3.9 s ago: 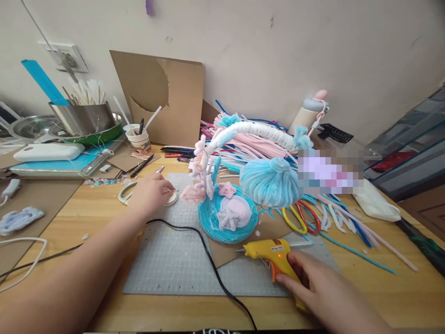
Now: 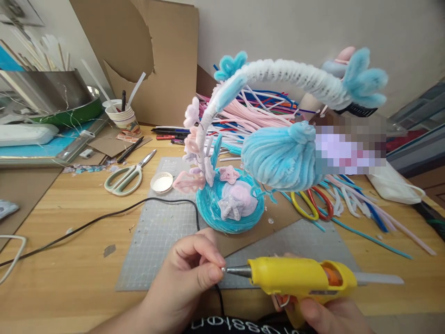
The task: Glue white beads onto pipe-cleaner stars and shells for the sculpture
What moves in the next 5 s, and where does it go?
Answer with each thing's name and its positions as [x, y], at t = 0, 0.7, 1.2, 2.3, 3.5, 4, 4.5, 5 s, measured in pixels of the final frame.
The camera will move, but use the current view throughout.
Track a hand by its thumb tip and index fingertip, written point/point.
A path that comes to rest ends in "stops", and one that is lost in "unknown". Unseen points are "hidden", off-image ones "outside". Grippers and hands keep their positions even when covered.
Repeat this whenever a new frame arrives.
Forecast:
yellow hot glue gun: [302, 279] [301, 279] [300, 279] [300, 280] [294, 277] [295, 264] [282, 239] [282, 239]
small white bead: [223, 270] [223, 271] [224, 271] [223, 271] [223, 270] [201, 235] [198, 225] [206, 231]
left hand: [222, 267]/[220, 268] [223, 268]/[222, 269] [223, 270]/[222, 269] [222, 270]/[220, 269] [224, 266]/[221, 267] [202, 235]/[197, 234] [201, 225]/[195, 223] [209, 229]/[204, 229]
right hand: [297, 309]/[277, 293] [293, 306]/[280, 302] [289, 309]/[284, 292] [295, 311]/[281, 300] [298, 300]/[279, 307] [290, 257]/[288, 290] [257, 230]/[256, 215] [234, 219]/[233, 202]

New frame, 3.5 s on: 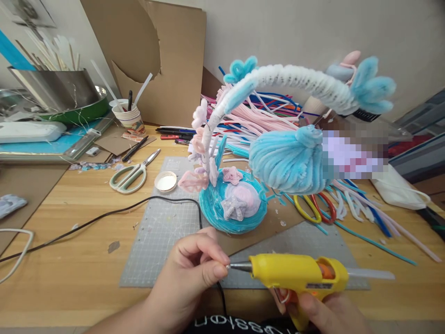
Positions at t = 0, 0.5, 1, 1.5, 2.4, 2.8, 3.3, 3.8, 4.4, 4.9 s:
yellow hot glue gun: [298, 276] [298, 264] [285, 239] stops
pale blue pipe-cleaner starfish: [234, 206] [234, 206] [234, 206] [235, 207] [237, 251] [230, 253] [228, 257] stops
small white bead: [227, 267] [205, 233] [202, 224] [210, 229] [206, 248] [214, 255] [217, 260] [218, 259] [220, 260] [218, 256]
left hand: [228, 263]/[226, 265] [207, 233]/[202, 232] [206, 223]/[199, 222] [214, 228]/[208, 228] [203, 247]/[203, 248] [208, 256]/[214, 258] [212, 260]/[218, 261] [214, 260]/[220, 261] [214, 261]/[222, 259] [210, 257]/[216, 258]
right hand: [300, 299]/[281, 307] [292, 258]/[290, 291] [260, 231]/[259, 215] [236, 218]/[236, 202] [247, 248]/[240, 248] [248, 264]/[243, 259] [244, 267]/[239, 262] [244, 264]/[237, 261] [244, 267]/[239, 263] [244, 258]/[238, 258]

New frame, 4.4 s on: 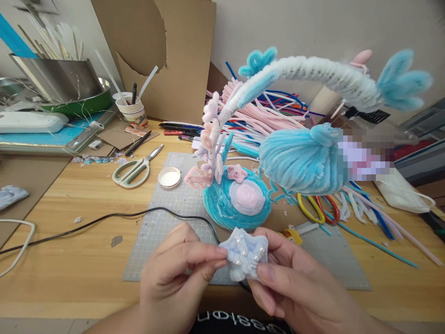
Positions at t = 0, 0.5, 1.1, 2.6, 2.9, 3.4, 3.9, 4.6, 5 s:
pale blue pipe-cleaner starfish: [244, 254] [242, 254] [242, 256] [240, 197] [241, 218] [242, 238] [246, 237] stops
left hand: [221, 258]/[231, 256] [218, 254]/[224, 255] [216, 253]/[225, 259] [217, 232]/[219, 216] [218, 219]/[212, 204] [225, 249]/[231, 232] [220, 247]/[227, 238] [217, 247]/[227, 244] [216, 244]/[226, 245]
right hand: [255, 264]/[247, 261] [254, 256]/[246, 256] [255, 263]/[248, 262] [245, 196]/[247, 192] [247, 213]/[243, 206] [246, 235]/[232, 235] [251, 239]/[238, 244] [248, 234]/[241, 234] [246, 236]/[241, 236]

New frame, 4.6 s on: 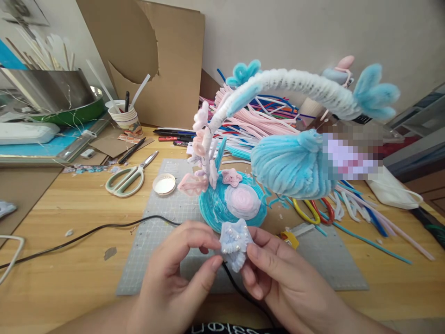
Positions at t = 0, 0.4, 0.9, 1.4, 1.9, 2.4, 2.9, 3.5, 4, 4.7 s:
yellow hot glue gun: [289, 240] [289, 240] [289, 240] [289, 240] [289, 240] [289, 240] [289, 240] [289, 240] [289, 240] [292, 257]
pale blue pipe-cleaner starfish: [236, 244] [236, 244] [235, 246] [231, 245] [235, 199] [233, 201] [232, 206] [232, 213] stops
left hand: [213, 256]/[222, 252] [212, 253]/[221, 254] [212, 254]/[221, 257] [216, 260]/[220, 245] [215, 232]/[213, 220] [212, 237]/[221, 223] [215, 215]/[218, 204] [218, 223]/[231, 210] [215, 223]/[230, 212] [227, 230]/[222, 198]
right hand: [243, 241]/[236, 242] [241, 243]/[236, 243] [241, 247]/[237, 244] [240, 239]/[234, 247] [241, 197]/[243, 201] [244, 205]/[245, 204] [242, 212]/[242, 219] [246, 229]/[241, 223] [245, 230]/[241, 225] [297, 247]/[295, 247]

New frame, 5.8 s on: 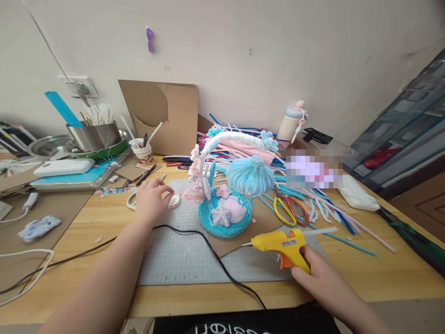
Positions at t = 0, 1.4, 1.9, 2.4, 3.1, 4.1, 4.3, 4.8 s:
yellow hot glue gun: [286, 246] [287, 239] [287, 239] [287, 239] [306, 246] [271, 252] [266, 251] [271, 253]
left hand: [172, 191]/[171, 192] [177, 197]/[175, 190] [176, 197]/[175, 190] [178, 199]/[177, 192] [179, 198]/[175, 200] [214, 243]/[214, 248] [213, 241]/[213, 249] [216, 243]/[217, 248]
right hand: [294, 265]/[284, 256] [291, 256]/[283, 249] [289, 255]/[281, 248] [290, 256]/[282, 247] [291, 262]/[292, 266] [266, 270]/[256, 273] [262, 269]/[255, 273] [266, 268]/[256, 261]

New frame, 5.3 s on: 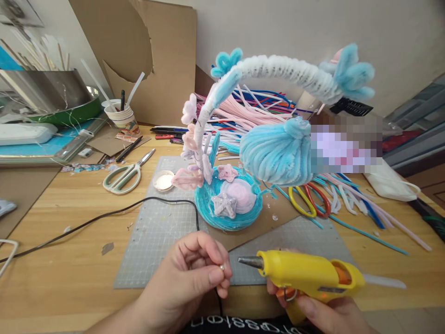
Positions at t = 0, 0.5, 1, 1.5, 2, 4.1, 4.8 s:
yellow hot glue gun: [309, 276] [303, 285] [301, 281] [299, 282] [298, 283] [281, 254] [273, 258]
small white bead: [222, 268] [218, 268] [220, 271] [220, 271] [221, 271] [194, 224] [199, 228]
left hand: [226, 273]/[218, 265] [219, 265]/[219, 267] [221, 271]/[219, 270] [221, 270]/[220, 271] [222, 272]/[219, 271] [197, 224]/[192, 222] [203, 227]/[198, 227]
right hand: [291, 293]/[274, 283] [303, 319]/[272, 305] [299, 311]/[269, 297] [296, 319]/[277, 308] [298, 322]/[275, 308] [277, 235]/[282, 243] [226, 216]/[227, 206]

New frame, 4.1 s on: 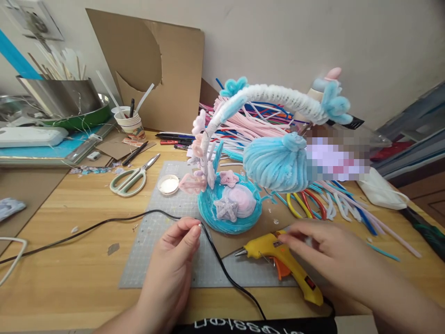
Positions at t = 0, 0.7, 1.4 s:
pale blue pipe-cleaner starfish: [227, 208] [224, 206] [225, 241]
small white bead: [200, 225] [205, 230] [202, 252]
left hand: [203, 225]/[198, 224] [208, 228]/[204, 228] [200, 252]/[200, 252]
right hand: [276, 238]/[281, 246] [228, 220]/[229, 210] [238, 232]/[234, 242]

